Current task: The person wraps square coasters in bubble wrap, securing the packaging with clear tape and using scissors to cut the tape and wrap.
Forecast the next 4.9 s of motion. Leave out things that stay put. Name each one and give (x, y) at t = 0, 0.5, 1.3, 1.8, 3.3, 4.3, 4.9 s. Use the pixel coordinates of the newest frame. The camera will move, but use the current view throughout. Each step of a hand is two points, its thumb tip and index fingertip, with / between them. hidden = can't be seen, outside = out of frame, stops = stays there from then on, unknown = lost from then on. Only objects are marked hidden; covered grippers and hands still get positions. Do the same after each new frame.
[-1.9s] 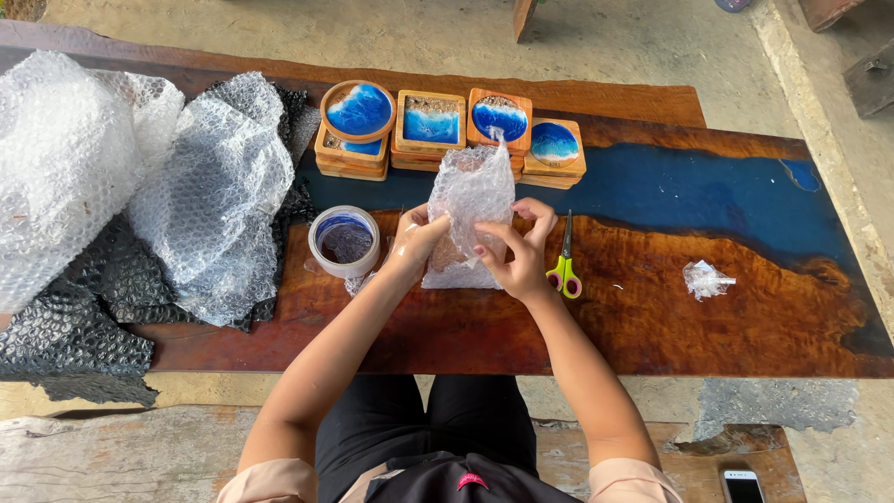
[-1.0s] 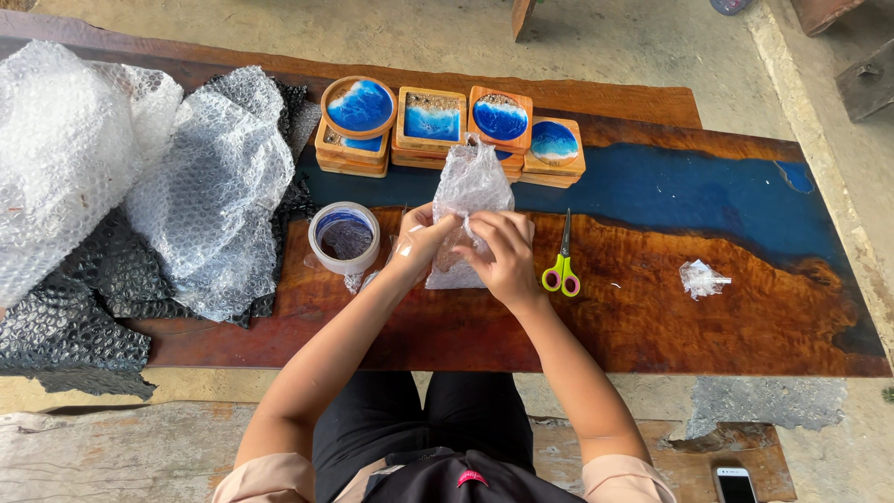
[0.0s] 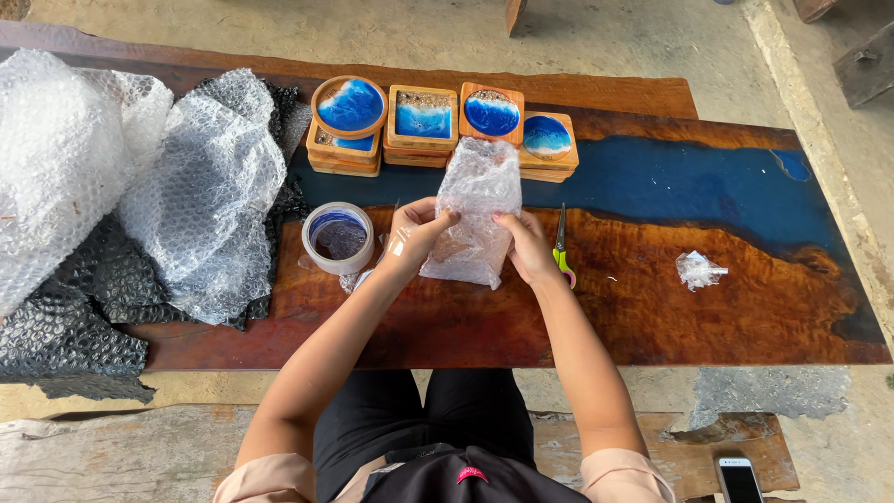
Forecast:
square coaster in bubble wrap: (472, 229) (466, 242) (472, 255) (466, 254) (457, 240) stops
left hand: (462, 214)/(460, 208) (458, 214)/(459, 204) (440, 229)/(452, 225) (441, 233)/(453, 235) (485, 286)/(462, 250) (463, 256)/(460, 238) (463, 260)/(471, 208)
right hand: (496, 215)/(492, 216) (490, 231)/(490, 209) (497, 231)/(483, 219) (486, 254)/(484, 222) (493, 223)/(475, 226) (458, 222)/(457, 221) (499, 217)/(504, 221)

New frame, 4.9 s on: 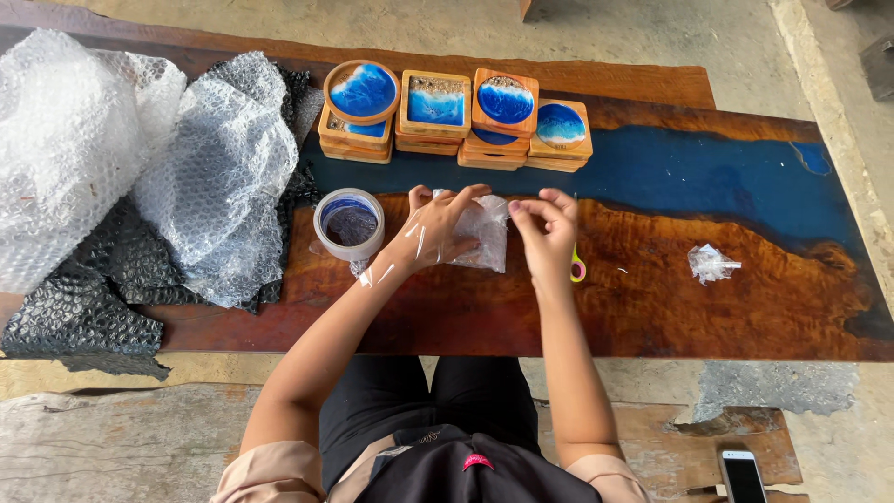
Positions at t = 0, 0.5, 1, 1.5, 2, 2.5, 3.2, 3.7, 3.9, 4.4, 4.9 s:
square coaster in bubble wrap: (474, 232) (470, 230) (471, 231) (474, 231) (473, 230) (473, 230) (479, 234) (479, 243) (481, 242) (497, 237) (497, 238)
left hand: (475, 247)/(485, 194) (473, 246)/(473, 201) (472, 248)/(470, 211) (473, 246)/(472, 210) (475, 239)/(476, 209) (482, 249)/(477, 202) (472, 251)/(467, 201) (473, 211)/(480, 200) (475, 210)/(479, 204) (447, 202)/(456, 185) (465, 206)/(463, 204)
right hand: (513, 204)/(518, 208) (480, 216)/(497, 227) (485, 220)/(502, 232) (500, 211)/(526, 210) (493, 220)/(498, 207) (490, 212)/(490, 198) (503, 205)/(500, 198) (501, 206)/(495, 203) (503, 207)/(496, 201) (515, 195)/(510, 191) (514, 198)/(515, 189)

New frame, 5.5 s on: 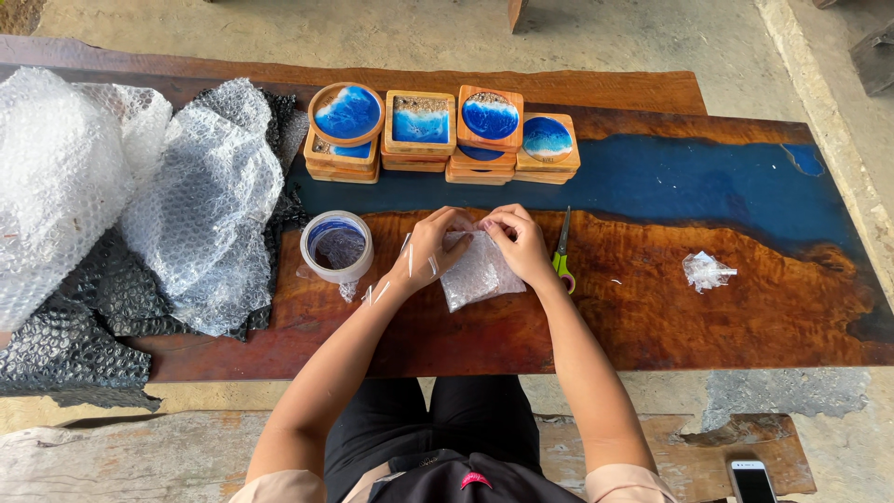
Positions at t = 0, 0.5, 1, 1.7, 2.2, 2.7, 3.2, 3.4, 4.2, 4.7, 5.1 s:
left hand: (469, 240)/(471, 232) (470, 244)/(469, 231) (472, 238)/(463, 225) (468, 256)/(469, 241) (474, 258)/(465, 243) (482, 270)/(466, 239) stops
right hand: (485, 224)/(482, 223) (476, 231)/(480, 222) (480, 230)/(481, 229) (458, 259)/(464, 257) (445, 294)/(453, 295) (493, 222)/(500, 227) (475, 240)/(498, 240) (473, 240)/(500, 241) (488, 228)/(503, 226) (474, 237)/(497, 226) (486, 228)/(498, 226)

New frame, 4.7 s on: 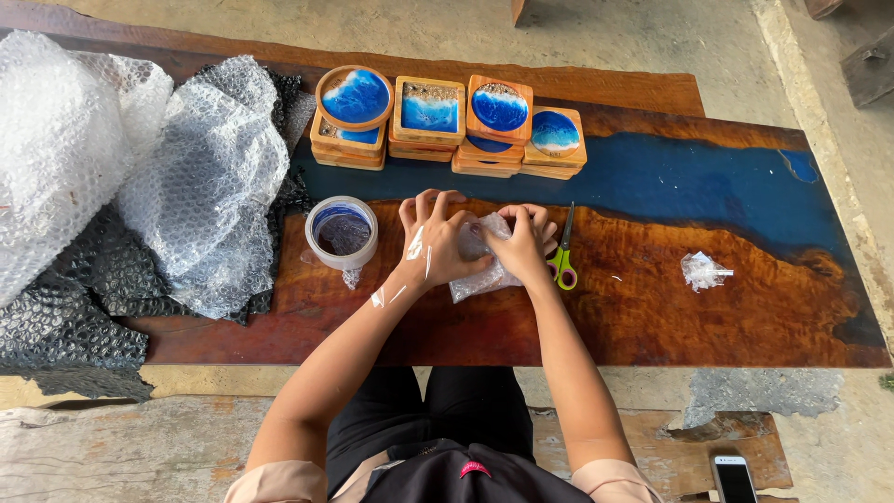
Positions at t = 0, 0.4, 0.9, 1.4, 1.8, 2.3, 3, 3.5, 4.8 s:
square coaster in bubble wrap: (485, 258) (485, 258) (474, 244) (474, 250) (468, 249) stops
green-handled scissors: (563, 254) (563, 254) (563, 254) (570, 243) (570, 265) (541, 254) (509, 241) (505, 243) (488, 244)
left hand: (488, 265)/(473, 229) (489, 266)/(474, 228) (476, 241)/(446, 212) (464, 230)/(464, 204) (460, 216)/(466, 212) (463, 211)/(464, 208) (469, 211)/(465, 207) stops
right hand: (480, 228)/(503, 219) (492, 220)/(503, 218) (513, 214)/(516, 204) (540, 232)/(547, 228) (566, 291)/(583, 281) (542, 291)/(539, 264) (524, 257)/(513, 238) (514, 264)/(508, 241) (498, 267)/(498, 245)

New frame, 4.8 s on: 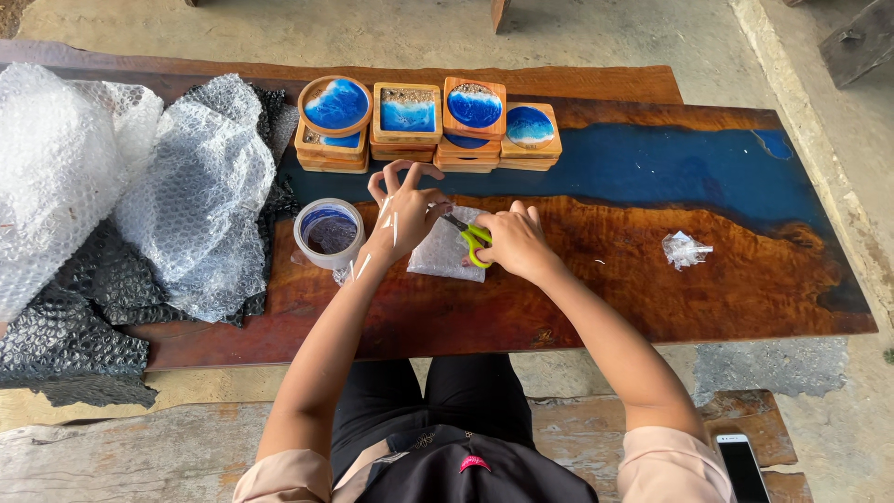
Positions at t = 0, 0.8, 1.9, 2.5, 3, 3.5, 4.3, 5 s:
green-handled scissors: (469, 235) (526, 227) (522, 219) stops
left hand: (449, 208)/(444, 206) (474, 217)/(472, 209) (449, 230)/(463, 218) (467, 241)/(467, 233) (462, 241)/(464, 220) (460, 243)/(460, 221) (463, 243)/(454, 214) (459, 237)/(456, 209)
right hand: (481, 257)/(481, 236) (536, 255)/(541, 242) (493, 246)/(496, 236) (482, 227)/(477, 229) (475, 234)/(475, 233) (427, 244)/(437, 240) (487, 220)/(490, 208) (465, 240)/(476, 224)

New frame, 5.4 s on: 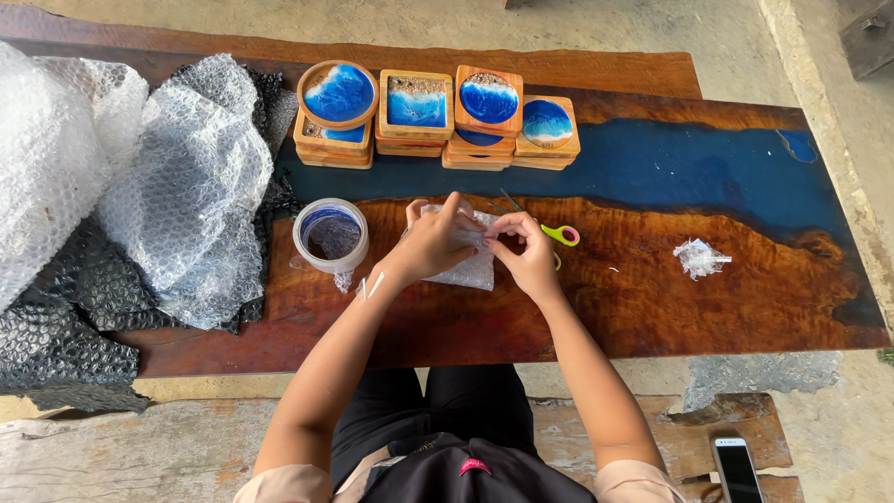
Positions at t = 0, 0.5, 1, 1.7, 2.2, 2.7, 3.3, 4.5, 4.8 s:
square coaster in bubble wrap: (462, 250) (465, 249) (466, 248) (465, 248) (465, 247) (467, 247) (469, 246) (480, 219) (599, 154)
left hand: (469, 254)/(471, 219) (473, 251)/(475, 226) (471, 249)/(475, 218) (472, 249)/(474, 219) (476, 248)/(478, 217) (477, 252)/(478, 217) (476, 247)/(475, 219) (494, 251)/(496, 249) (501, 257)/(513, 228)
right hand: (483, 241)/(495, 229) (491, 234)/(503, 229) (498, 230)/(507, 234) (488, 236)/(496, 231) (488, 236)/(497, 232) (493, 221)/(499, 227) (491, 225)/(506, 214) (546, 216)/(515, 213) (628, 169)/(638, 164)

